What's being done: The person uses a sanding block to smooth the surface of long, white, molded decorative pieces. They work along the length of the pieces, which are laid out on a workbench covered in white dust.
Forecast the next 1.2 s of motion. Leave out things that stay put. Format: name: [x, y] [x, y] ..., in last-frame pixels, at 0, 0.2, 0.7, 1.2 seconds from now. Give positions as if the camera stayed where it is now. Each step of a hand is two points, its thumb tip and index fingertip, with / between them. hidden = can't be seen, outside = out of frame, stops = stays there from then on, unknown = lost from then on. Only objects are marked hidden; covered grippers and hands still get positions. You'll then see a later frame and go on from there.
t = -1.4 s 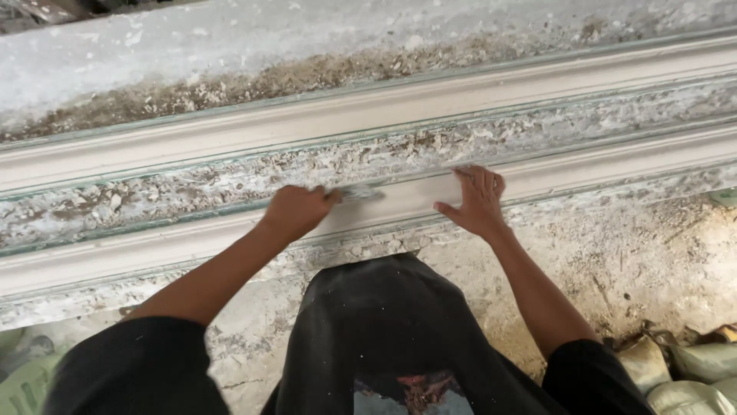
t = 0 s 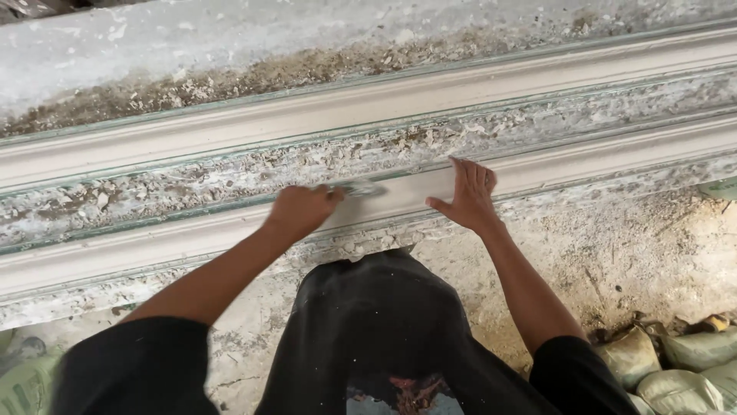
small metal scraper: [357, 189] [413, 180] [339, 177] [269, 192]
left hand: [323, 201]/[342, 186] [377, 189]/[391, 171] [320, 194]/[317, 188] [259, 205]/[258, 193]

